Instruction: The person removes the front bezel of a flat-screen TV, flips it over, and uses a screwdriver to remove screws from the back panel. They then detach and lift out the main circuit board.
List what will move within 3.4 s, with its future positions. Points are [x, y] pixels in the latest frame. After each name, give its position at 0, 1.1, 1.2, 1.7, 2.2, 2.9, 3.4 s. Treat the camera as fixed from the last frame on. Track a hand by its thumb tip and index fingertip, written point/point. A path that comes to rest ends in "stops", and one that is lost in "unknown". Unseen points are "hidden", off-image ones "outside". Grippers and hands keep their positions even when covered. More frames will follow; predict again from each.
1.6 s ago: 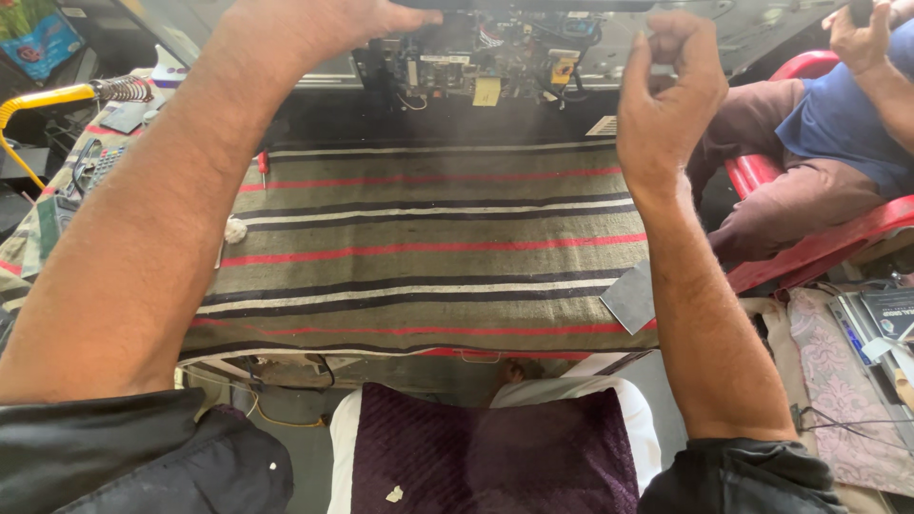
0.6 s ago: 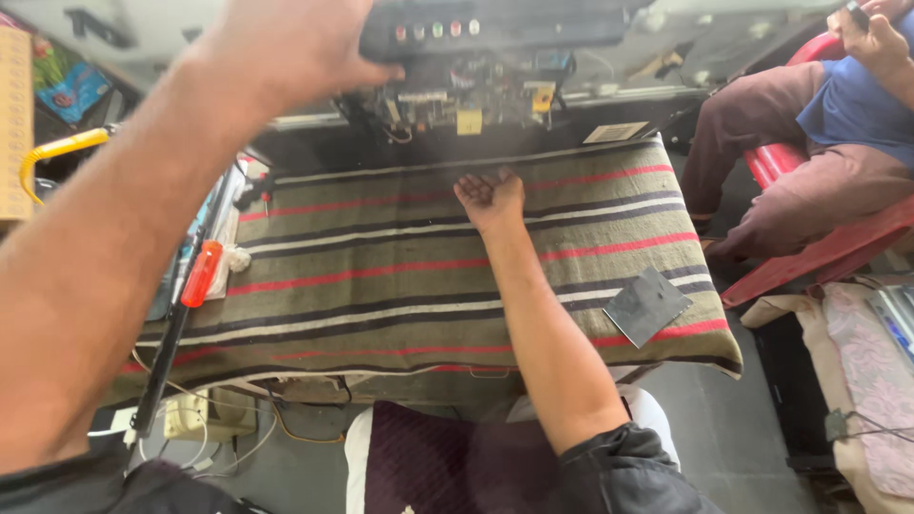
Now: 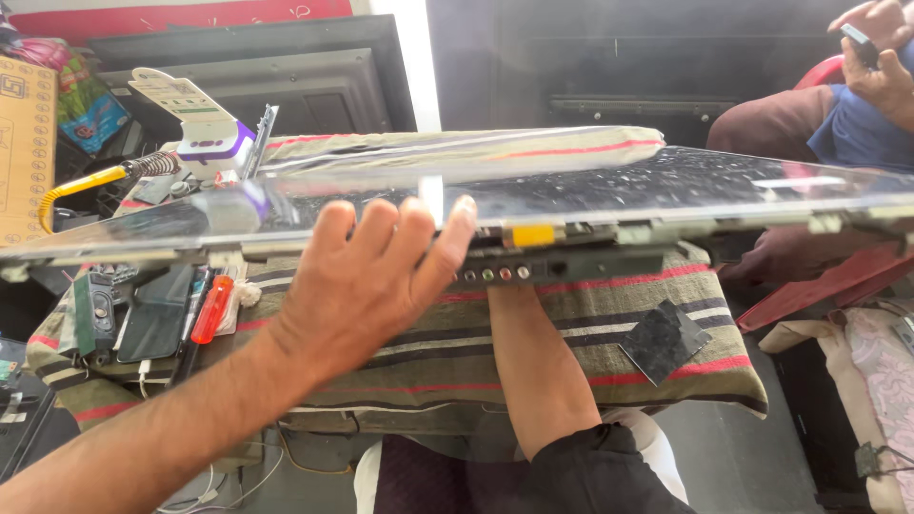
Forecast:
flat-screen TV panel with circuit board: [464, 207] outside outside [586, 57] [525, 115] [528, 194] [515, 205]
left hand: [427, 257]/[464, 205] outside outside [528, 112]/[452, 112] [596, 280]/[564, 262] [598, 309]/[583, 292] [582, 316]/[574, 306]

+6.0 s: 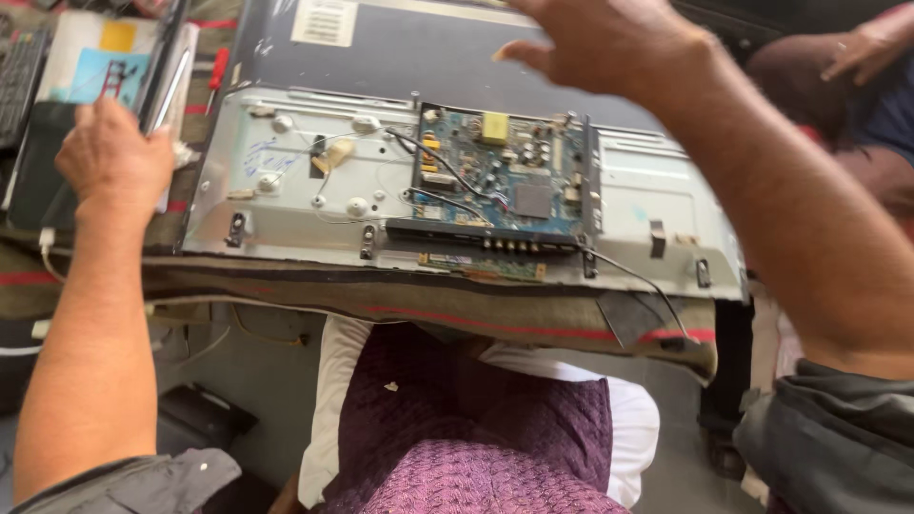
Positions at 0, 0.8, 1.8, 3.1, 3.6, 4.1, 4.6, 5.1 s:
large orange-handled screwdriver: hidden hidden [774, 171] [652, 131] [659, 135] [655, 137] [664, 134] [670, 136]
left hand: [164, 127]/[127, 119] [167, 95]/[141, 90] [660, 172]/[648, 185] [640, 193]/[627, 195] [643, 189]/[643, 183] [648, 195]/[622, 193] [623, 197]/[624, 184] [625, 199]/[622, 195]
right hand: [502, 62]/[505, 0] [609, 149]/[631, 91] [796, 155]/[845, 133] [691, 91]/[688, 94] [728, 66]/[683, 96] [691, 82]/[695, 90] [623, 153]/[634, 153] [635, 162]/[627, 157]

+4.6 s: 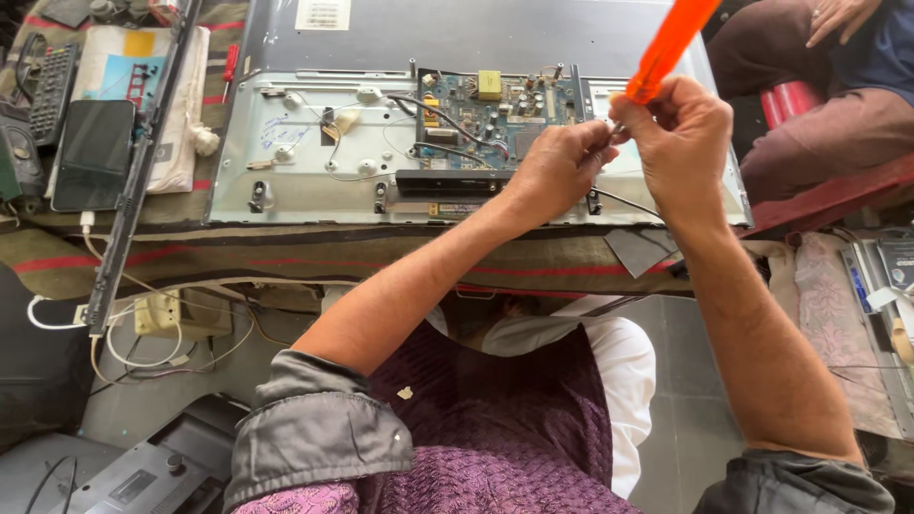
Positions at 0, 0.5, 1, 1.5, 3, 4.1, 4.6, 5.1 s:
large orange-handled screwdriver: [650, 74] [657, 78] [640, 87] [640, 86] [476, 43] [410, 66] [419, 76] [410, 75]
left hand: [618, 147]/[618, 136] [620, 149]/[618, 148] [611, 159]/[595, 161] [620, 158]/[595, 161] [376, 116]/[395, 103] [413, 149]/[415, 153] [409, 146]/[416, 141] [412, 149]/[415, 149]
right hand: [613, 99]/[624, 98] [626, 107]/[618, 104] [614, 117]/[619, 107] [622, 114]/[618, 111] [471, 56]/[464, 53] [395, 95]/[400, 95] [403, 104]/[404, 104] outside/[428, 4]

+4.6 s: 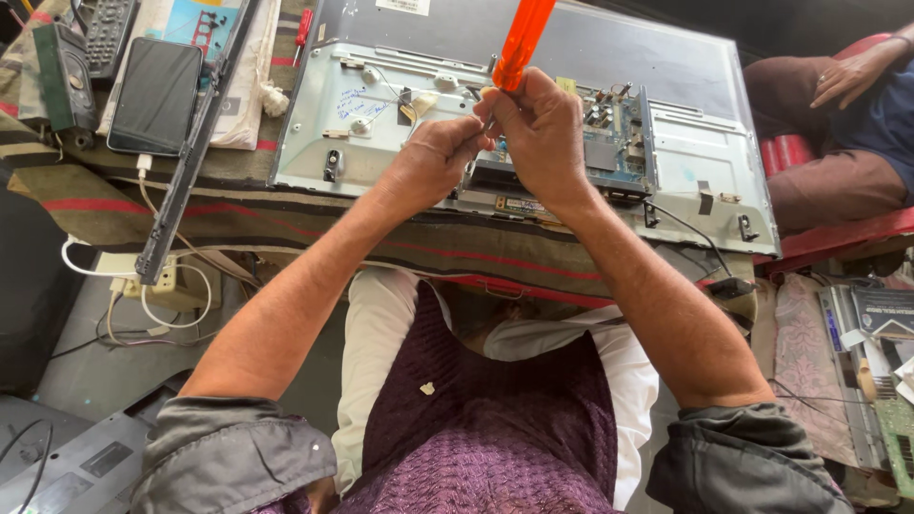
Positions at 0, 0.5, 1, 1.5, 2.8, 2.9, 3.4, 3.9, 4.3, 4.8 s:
large orange-handled screwdriver: [510, 69] [509, 66] [509, 67] [509, 36] [498, 70] [500, 68] [503, 70] [497, 75] [497, 72] [516, 71]
left hand: [485, 135]/[490, 132] [489, 139]/[489, 140] [500, 130]/[504, 120] [501, 136]/[488, 132] [486, 147]/[481, 141] [485, 146]/[476, 150] [489, 149]/[470, 157] [488, 146]/[466, 156] [491, 145]/[474, 152] [483, 177]/[463, 148]
right hand: [490, 94]/[490, 93] outside/[550, 0] outside [497, 33]/[486, 13] [480, 108]/[475, 109] [480, 109]/[476, 106] [480, 108]/[486, 112] [480, 110]/[476, 113] [484, 109]/[477, 101] [492, 95]/[486, 88]

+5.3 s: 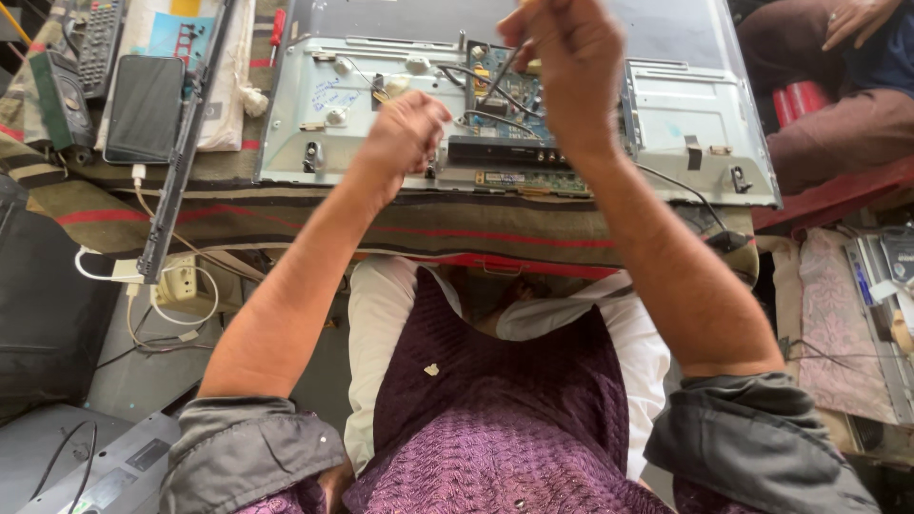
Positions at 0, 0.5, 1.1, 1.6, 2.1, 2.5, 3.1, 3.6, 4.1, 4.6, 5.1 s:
large orange-handled screwdriver: [531, 21] [608, 112] [597, 125] [602, 119] [607, 125] [631, 114] [494, 312] [492, 294] [487, 291] [457, 281] [456, 281]
left hand: [440, 110]/[444, 122] [472, 148]/[455, 133] [456, 137]/[442, 133] [450, 126]/[435, 141] [446, 150]/[441, 139] [465, 157]/[454, 142] [480, 185]/[483, 218] [487, 176]/[493, 206] [485, 173]/[491, 203] [474, 164]/[482, 191] [477, 162]/[484, 184]
right hand: [532, 7]/[519, 22] [614, 132]/[619, 132] [604, 149]/[615, 148] [605, 148]/[618, 150] [605, 150]/[621, 158] [619, 143]/[632, 147] [481, 285]/[473, 263] [506, 255]/[484, 235] [494, 254]/[473, 239] [479, 261]/[440, 259] [471, 265]/[448, 271]

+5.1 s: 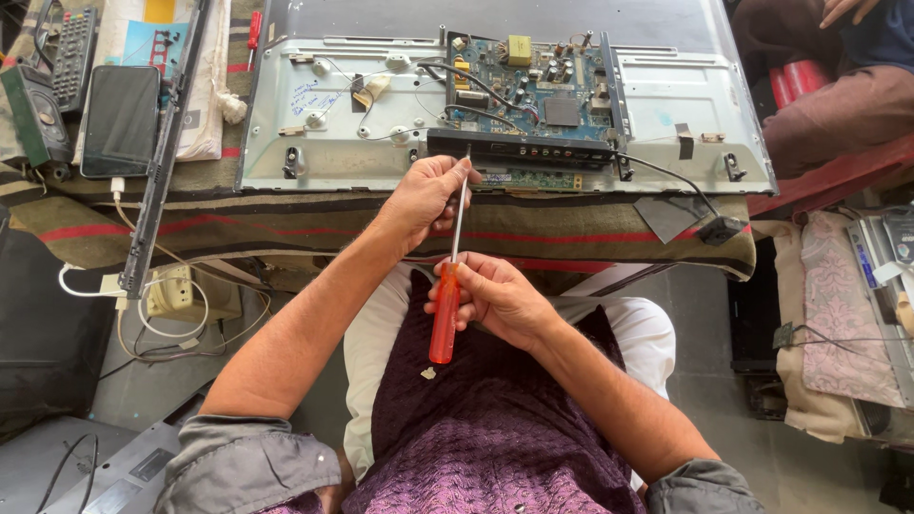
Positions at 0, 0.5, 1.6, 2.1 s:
left hand: [467, 160]/[476, 182] [470, 161]/[475, 185] [466, 160]/[473, 173] [458, 152]/[465, 160]
right hand: [464, 265]/[441, 271] [472, 242]/[438, 257] [471, 227]/[447, 239] [475, 225]/[453, 239]

